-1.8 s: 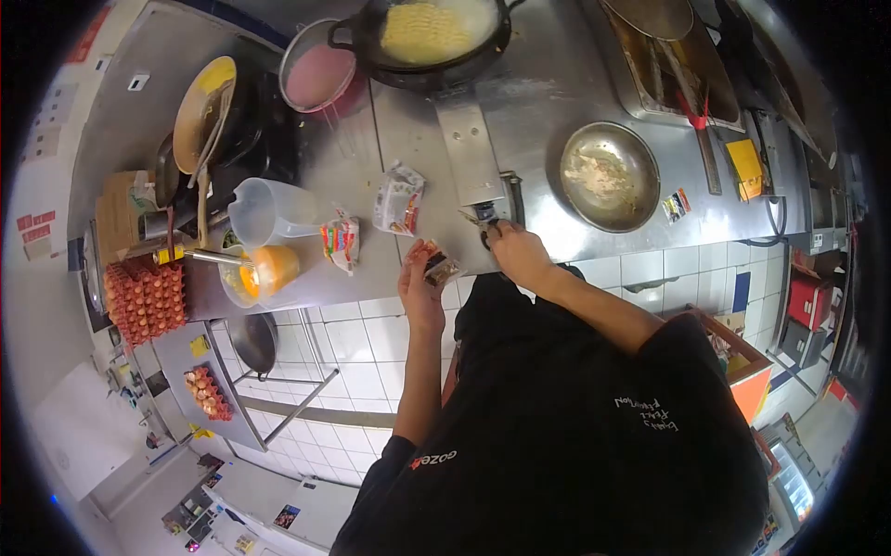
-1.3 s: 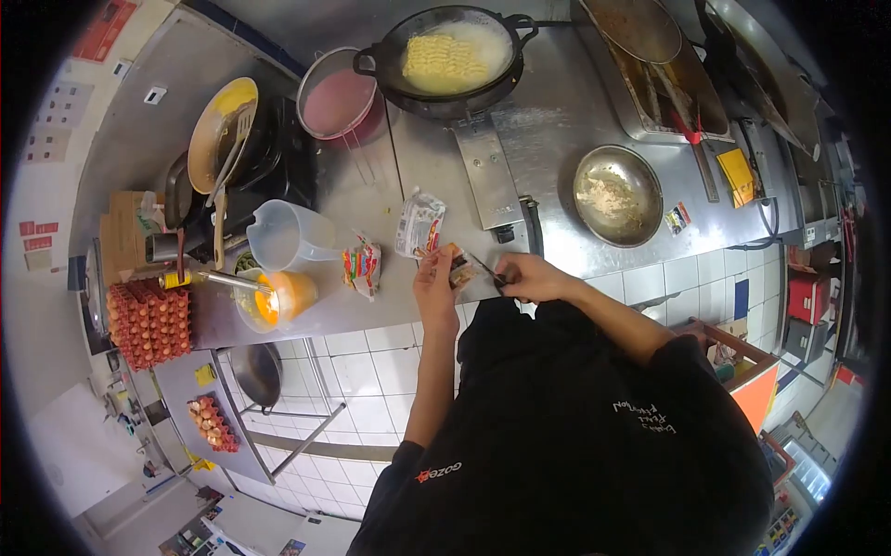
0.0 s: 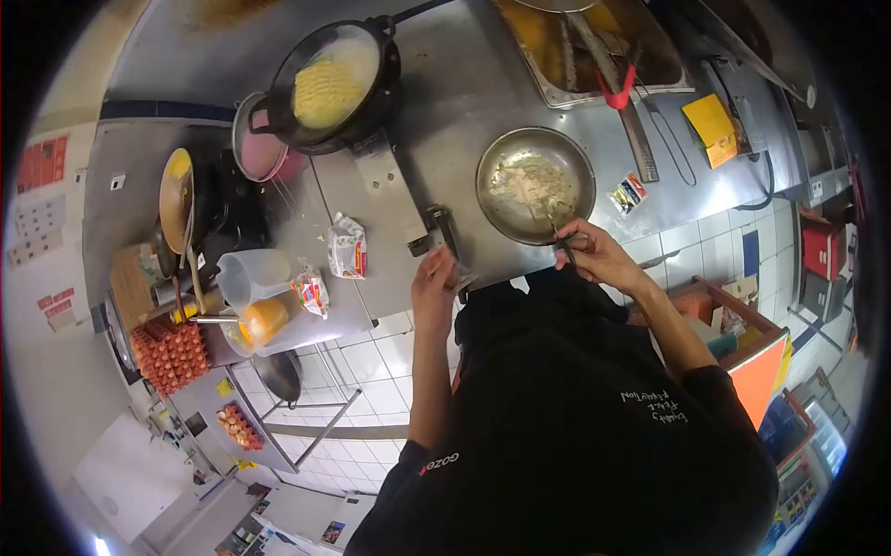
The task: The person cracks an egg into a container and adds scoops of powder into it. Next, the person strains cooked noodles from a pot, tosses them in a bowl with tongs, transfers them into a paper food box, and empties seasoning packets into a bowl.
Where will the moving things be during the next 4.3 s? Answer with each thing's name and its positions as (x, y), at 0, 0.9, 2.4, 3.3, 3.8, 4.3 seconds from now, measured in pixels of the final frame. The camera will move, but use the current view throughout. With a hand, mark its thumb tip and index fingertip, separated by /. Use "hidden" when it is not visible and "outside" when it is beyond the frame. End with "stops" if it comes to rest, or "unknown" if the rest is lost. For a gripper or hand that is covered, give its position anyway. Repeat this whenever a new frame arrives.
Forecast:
black-handled scissors: (562, 243) (571, 236) (559, 206) (553, 197) (553, 203) (553, 205)
seasoning oil and sauce sachet: (454, 274) (524, 194) stops
left hand: (440, 253)/(443, 249) (545, 207)/(523, 180) (549, 217)/(533, 184) (525, 202)/(520, 188) (520, 199)/(514, 191) (528, 201)/(520, 190)
right hand: (561, 255)/(559, 240) (560, 250)/(571, 239) (544, 200)/(561, 201) (552, 214)/(567, 196) (556, 223)/(566, 201) (555, 225)/(565, 200)

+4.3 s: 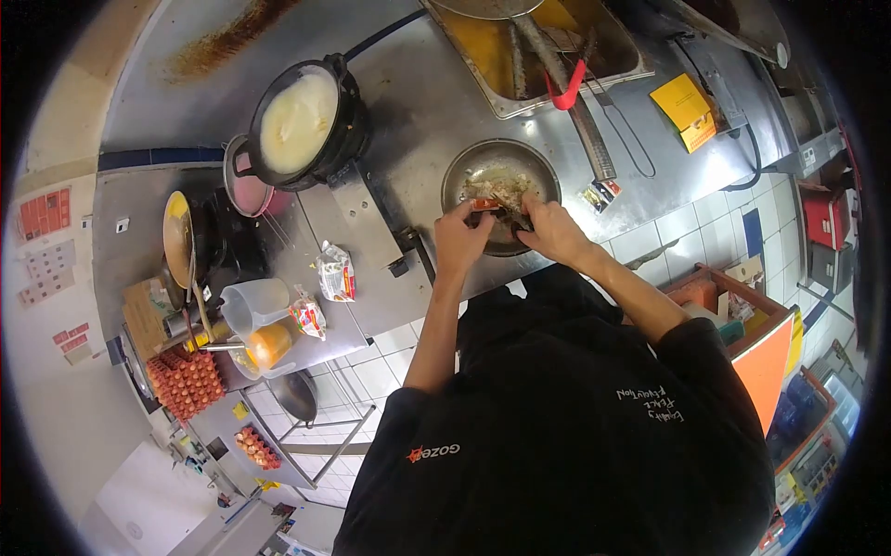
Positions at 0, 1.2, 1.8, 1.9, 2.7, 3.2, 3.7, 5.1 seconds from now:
black-handled scissors: (517, 215) (520, 222) (586, 209) stops
seasoning oil and sauce sachet: (486, 206) (485, 212) (489, 223) (488, 224) (498, 206) (311, 274) (324, 289) hidden
seasoning oil and sauce sachet: (601, 193) (601, 193) (601, 193) (601, 193) (601, 193) (601, 193) (601, 193) (623, 188)
white instant noodle wrapper: (337, 272) (337, 272) (337, 272) (337, 272) (337, 272) (334, 286) (342, 292) (346, 285)
left hand: (490, 215)/(483, 205) (478, 210)/(473, 206) (487, 207)/(480, 204) (488, 208)/(481, 204) (372, 255)/(329, 248) (338, 294)/(307, 284) (347, 301)/(321, 286) (520, 253)/(502, 223)
right hand: (521, 235)/(529, 209) (529, 239)/(534, 206) (585, 218)/(598, 210) (581, 215)/(594, 208) (502, 216)/(503, 213) (322, 277)/(327, 272) (327, 296)/(329, 287) (623, 195)/(636, 180)

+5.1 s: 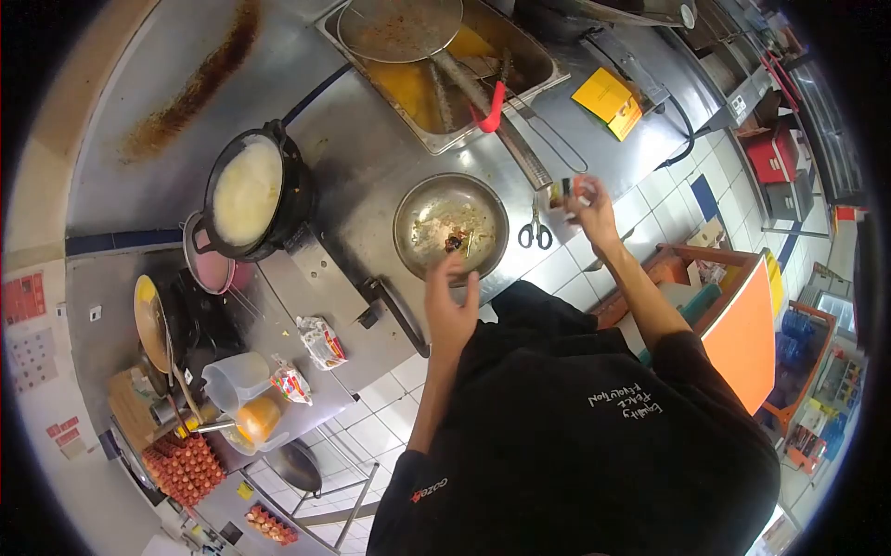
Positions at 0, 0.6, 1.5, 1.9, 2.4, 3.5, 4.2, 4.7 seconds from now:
black-handled scissors: (535, 227) (535, 227) (535, 227) (542, 227) (504, 263) (496, 267) (485, 257) (479, 248)
seasoning oil and sauce sachet: (564, 192) (498, 274) (445, 271) (435, 257) (448, 246) stops
left hand: (478, 276)/(455, 252) (491, 273)/(489, 265) (465, 273)/(438, 254) (457, 258)/(431, 245) (464, 245)/(442, 231) (467, 248)/(446, 235) (469, 255)/(449, 234) (473, 253)/(453, 237)
right hand: (564, 198)/(574, 181) (505, 272)/(509, 277) (537, 240)/(546, 227) (546, 237)/(549, 224) (497, 277)/(509, 262) (487, 277)/(501, 266) (474, 266)/(491, 253) (467, 251)/(485, 241)

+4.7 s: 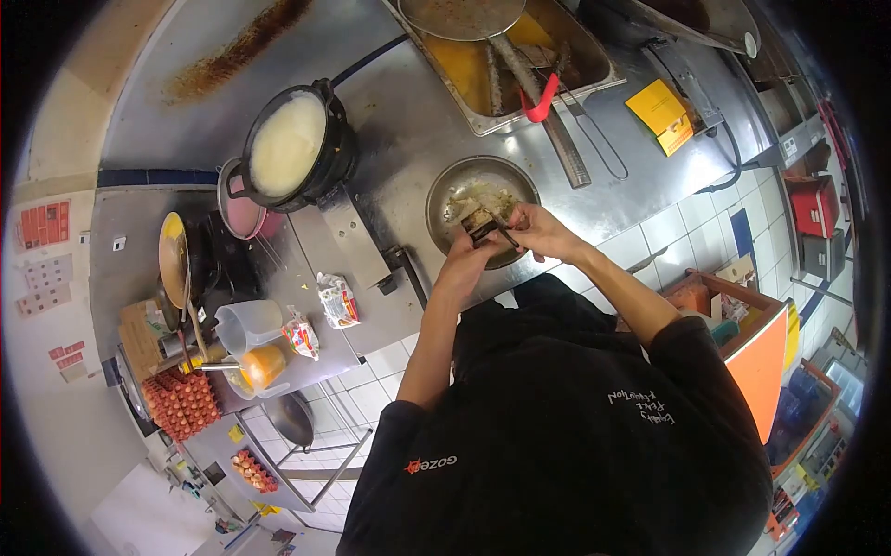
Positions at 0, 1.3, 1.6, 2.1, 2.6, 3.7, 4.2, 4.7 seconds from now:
black-handled scissors: (508, 235) (500, 226) (500, 225) (502, 233) (502, 234) (502, 231) (578, 222) (594, 204)
left hand: (501, 239)/(485, 219) (479, 237)/(461, 223) (478, 237)/(462, 221) (482, 241)/(468, 236) (475, 238)/(467, 233) (471, 234)/(469, 228) (468, 227)/(464, 227) (481, 228)/(481, 227)
right hand: (495, 235)/(515, 230) (503, 243)/(511, 219) (505, 245)/(511, 219) (507, 251)/(513, 221) (509, 250)/(513, 220) (507, 252)/(514, 221) (573, 230)/(595, 218) (499, 237)/(503, 255)

